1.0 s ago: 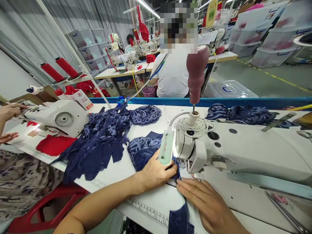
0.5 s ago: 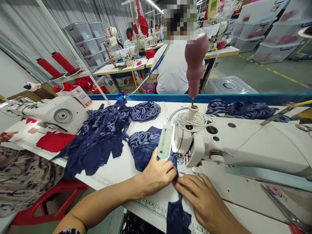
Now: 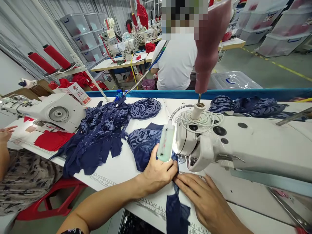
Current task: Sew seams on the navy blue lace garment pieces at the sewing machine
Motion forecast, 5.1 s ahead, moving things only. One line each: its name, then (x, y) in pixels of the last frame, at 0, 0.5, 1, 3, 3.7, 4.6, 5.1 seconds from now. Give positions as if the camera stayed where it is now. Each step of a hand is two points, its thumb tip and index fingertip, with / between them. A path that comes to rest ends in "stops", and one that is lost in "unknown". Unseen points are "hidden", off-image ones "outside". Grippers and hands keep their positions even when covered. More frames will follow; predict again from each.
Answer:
navy blue lace bra piece: (151, 146) (154, 146) (154, 146) (154, 146) (155, 143) (155, 142) (156, 139)
left hand: (174, 166)/(176, 166) (170, 170)/(174, 169) (169, 172)/(171, 173) (152, 165)/(162, 163) (171, 168)/(168, 160) (170, 169)/(176, 169) (170, 165)/(176, 164)
right hand: (198, 196)/(174, 181) (193, 198)/(171, 184) (194, 198)/(170, 186) (194, 232)/(187, 213) (191, 189)/(171, 178) (188, 191)/(172, 181) (189, 188)/(172, 178)

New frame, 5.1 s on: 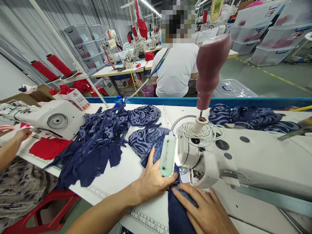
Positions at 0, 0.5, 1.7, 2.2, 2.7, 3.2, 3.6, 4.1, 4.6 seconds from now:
left hand: (171, 177)/(177, 175) (170, 179)/(173, 180) (173, 183)/(176, 180) (171, 178)/(173, 179) (170, 182)/(176, 184) (170, 178)/(175, 178) (170, 180)/(178, 179) (172, 179)/(177, 180) (172, 184)/(179, 181)
right hand: (193, 203)/(174, 191) (189, 206)/(175, 193) (186, 205)/(174, 195) (179, 203)/(171, 188) (184, 209)/(173, 196) (183, 206)/(175, 189) (186, 201)/(176, 191) (189, 195)/(178, 188) (193, 195)/(180, 186)

